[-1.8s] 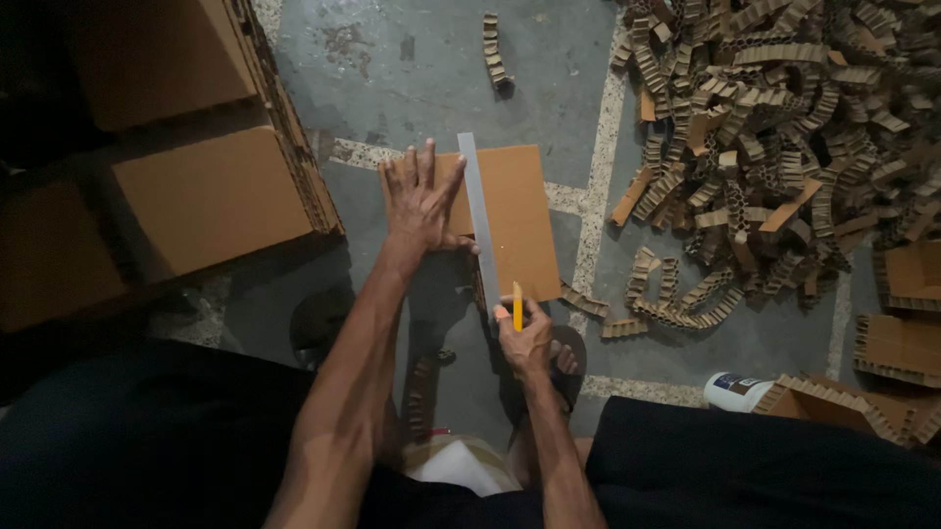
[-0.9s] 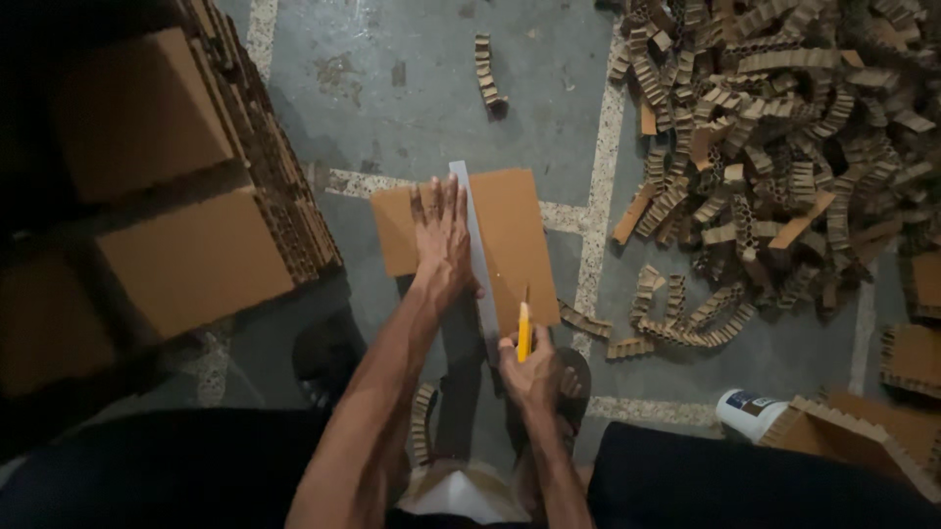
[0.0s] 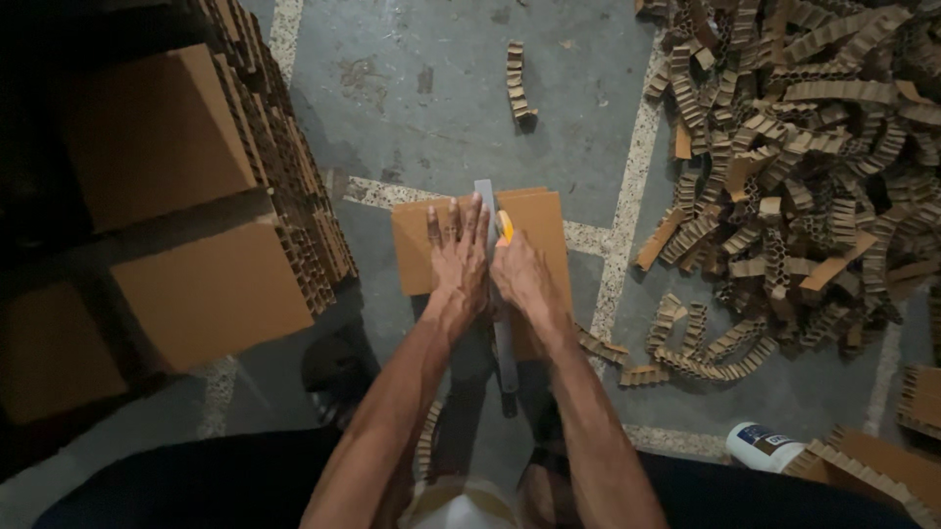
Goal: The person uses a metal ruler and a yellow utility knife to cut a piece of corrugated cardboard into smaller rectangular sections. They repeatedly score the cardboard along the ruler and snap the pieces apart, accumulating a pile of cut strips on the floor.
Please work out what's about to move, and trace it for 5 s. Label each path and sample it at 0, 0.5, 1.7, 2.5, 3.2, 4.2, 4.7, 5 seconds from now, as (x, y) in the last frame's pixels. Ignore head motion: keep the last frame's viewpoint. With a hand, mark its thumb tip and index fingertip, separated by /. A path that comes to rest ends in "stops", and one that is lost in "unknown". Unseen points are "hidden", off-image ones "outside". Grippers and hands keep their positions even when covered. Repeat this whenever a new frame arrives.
metal ruler: (497, 279) (497, 280) (535, 284) (532, 269) stops
yellow utility knife: (506, 231) (513, 276) (568, 375) (513, 242) (526, 293) (525, 377) (503, 256) (497, 239)
left hand: (485, 305)/(479, 216) (488, 306)/(481, 212) (467, 315)/(469, 216) (453, 297)/(470, 212) (458, 300)/(471, 211) (451, 295)/(461, 205) stops
right hand: (501, 243)/(511, 240) (513, 293)/(520, 289) (542, 375)/(550, 377) (507, 256)/(512, 266) (519, 302)/(528, 313) (511, 391)/(522, 393) (494, 263)/(507, 260) (490, 248)/(500, 254)

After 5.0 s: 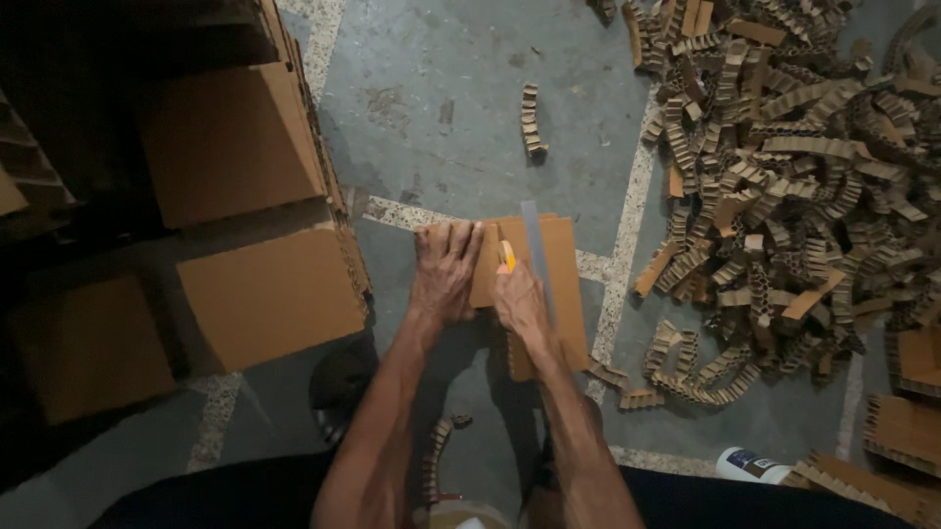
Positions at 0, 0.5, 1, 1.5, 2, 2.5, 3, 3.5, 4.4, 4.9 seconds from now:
metal ruler: (544, 285) (544, 285) (545, 299) (547, 304) (549, 314) (577, 295) (530, 288) stops
yellow utility knife: (509, 259) (512, 311) (580, 375) (573, 378) (555, 387) (575, 380) (549, 366) stops
left hand: (467, 311)/(476, 225) (466, 314)/(475, 228) (487, 288)/(472, 215) (472, 286)/(452, 231) (472, 320)/(470, 231) (500, 371)/(434, 303) (518, 333)/(511, 260) (524, 332)/(514, 256) (522, 329)/(526, 263) (522, 331)/(524, 264)
right hand: (503, 267)/(510, 273) (507, 326)/(513, 332) (558, 374)/(583, 376) (551, 369)/(550, 382) (534, 383)/(529, 385) (553, 371)/(554, 368) (530, 362)/(533, 356) (533, 366)/(538, 347) stops

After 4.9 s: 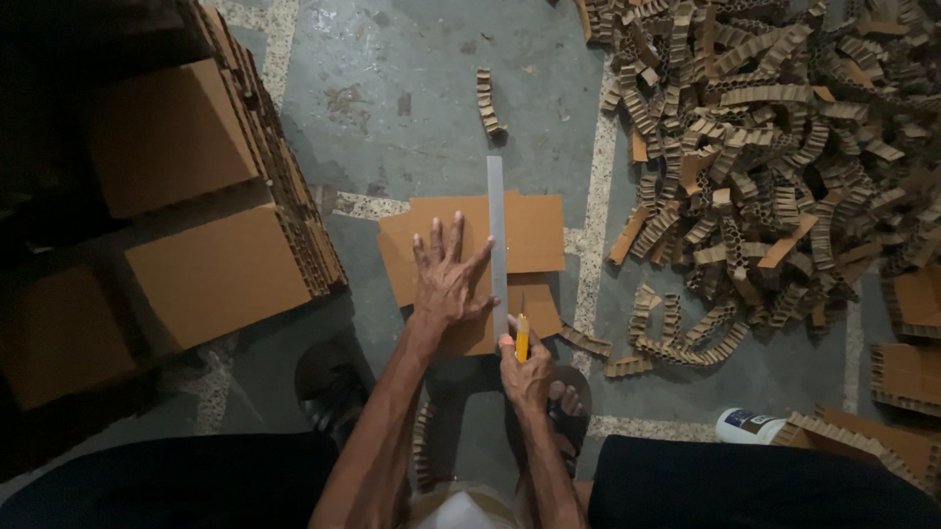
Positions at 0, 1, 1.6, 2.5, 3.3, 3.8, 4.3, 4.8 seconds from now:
yellow utility knife: (522, 339) (522, 340) (521, 340) (523, 337) (525, 309) (515, 229) stops
right hand: (505, 337)/(512, 317) (506, 336)/(512, 316) (504, 335)/(511, 316) (506, 334)/(513, 315) (521, 315)/(530, 301) (511, 233)/(518, 230) stops

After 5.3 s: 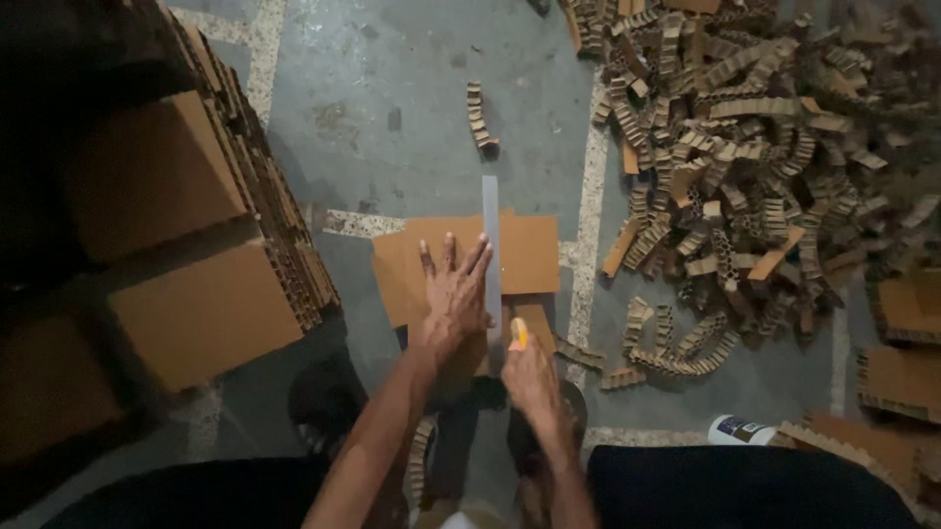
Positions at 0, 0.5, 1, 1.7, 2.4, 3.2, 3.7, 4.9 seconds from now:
metal ruler: (493, 273) (543, 270) (547, 260) stops
yellow utility knife: (520, 336) (548, 334) (524, 273) (514, 232) (516, 282) (503, 246) stops
left hand: (486, 330)/(486, 248) (491, 371)/(481, 272) (479, 408)/(480, 291) (481, 400)/(480, 286) (484, 399)/(478, 287) (485, 403)/(479, 291) (486, 398)/(479, 287) (488, 396)/(477, 283)
right hand: (514, 343)/(522, 344) (528, 345)/(545, 334) (518, 282)/(519, 273) (509, 254)/(513, 260) (514, 300)/(522, 306) (500, 260)/(510, 259) (499, 254)/(509, 255) (496, 278)/(504, 281)

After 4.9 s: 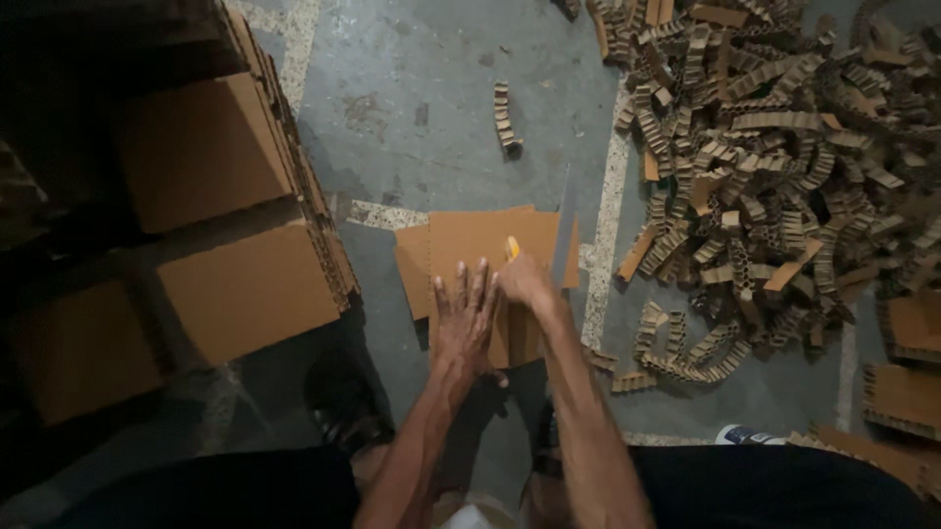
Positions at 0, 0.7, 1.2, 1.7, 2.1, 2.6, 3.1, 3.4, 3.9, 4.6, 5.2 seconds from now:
metal ruler: (560, 257) (560, 257) (573, 265) (564, 316) (636, 376) stops
yellow utility knife: (513, 250) (516, 301) (558, 317) (564, 350) (546, 334) (558, 336) (576, 338) stops
L-shaped cardboard piece: (490, 273) (490, 273) (490, 273) (464, 260) (437, 238) (507, 308) (482, 345) (510, 350) (508, 378) (518, 428) (535, 417)
long honeycomb cardboard strip: hidden hidden hidden hidden hidden hidden hidden hidden hidden (574, 409) (573, 338)
left hand: (499, 387)/(493, 276) (496, 388)/(489, 280) (509, 382)/(478, 287) (419, 318)/(389, 311) (438, 326)/(422, 324) (480, 341)/(395, 309) (496, 358)/(477, 331) (527, 381)/(500, 333) (522, 387)/(512, 354) (530, 472)/(541, 418) (562, 483)/(562, 437)
right hand: (505, 278)/(513, 281) (517, 317)/(523, 320) (537, 320)/(555, 315) (545, 363)/(568, 353) (531, 351)/(560, 324) (604, 342)/(601, 322) (577, 334)/(570, 308) (567, 320)/(566, 316) (636, 358)/(562, 311) (559, 443)/(568, 382) (580, 338)/(572, 336)

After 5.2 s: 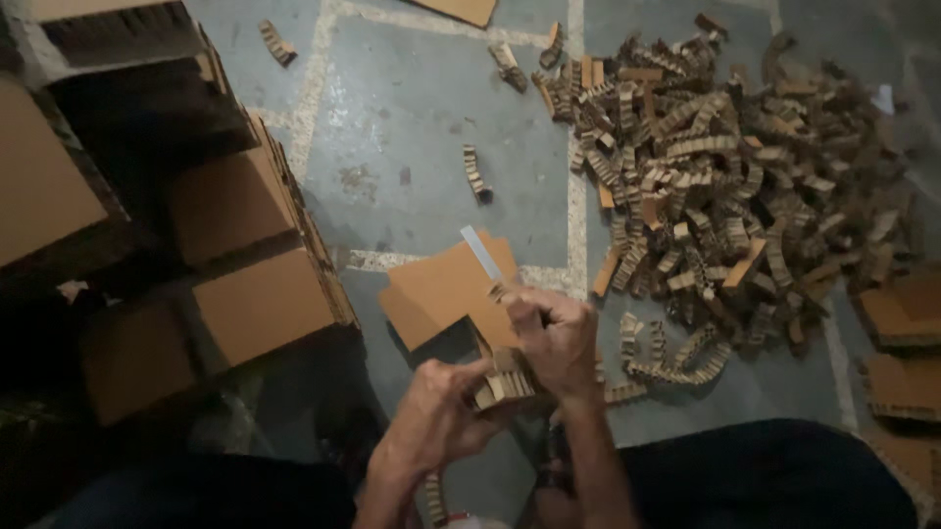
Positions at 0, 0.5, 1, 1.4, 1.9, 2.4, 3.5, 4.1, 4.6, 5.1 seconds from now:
L-shaped cardboard piece: (503, 389) (490, 399) (502, 388) (493, 388) (504, 386) (498, 384) (478, 383) (491, 397) (480, 306) (382, 316)
long honeycomb cardboard strip: (518, 306) (498, 344) (582, 297) (523, 306) (583, 305) hidden hidden hidden hidden hidden
short honeycomb cardboard strip: hidden hidden hidden hidden hidden hidden (495, 301) (505, 305) (553, 327) hidden
left hand: (514, 418)/(512, 381) (473, 418)/(482, 379) (476, 421)/(486, 378) (472, 413)/(475, 379) (461, 423)/(468, 384) (479, 394)/(483, 354) (505, 334)/(479, 332) (509, 383)/(504, 340) (468, 343)/(432, 282) (277, 407)/(247, 377)
right hand: (518, 300)/(521, 308) (514, 383)/(544, 364) (574, 325)/(562, 336) (567, 362)/(578, 354) (627, 321)/(599, 335) (562, 380)/(588, 294) (523, 326)/(536, 304) (521, 323)/(531, 327) (634, 313)/(667, 312) (446, 275)/(446, 248)

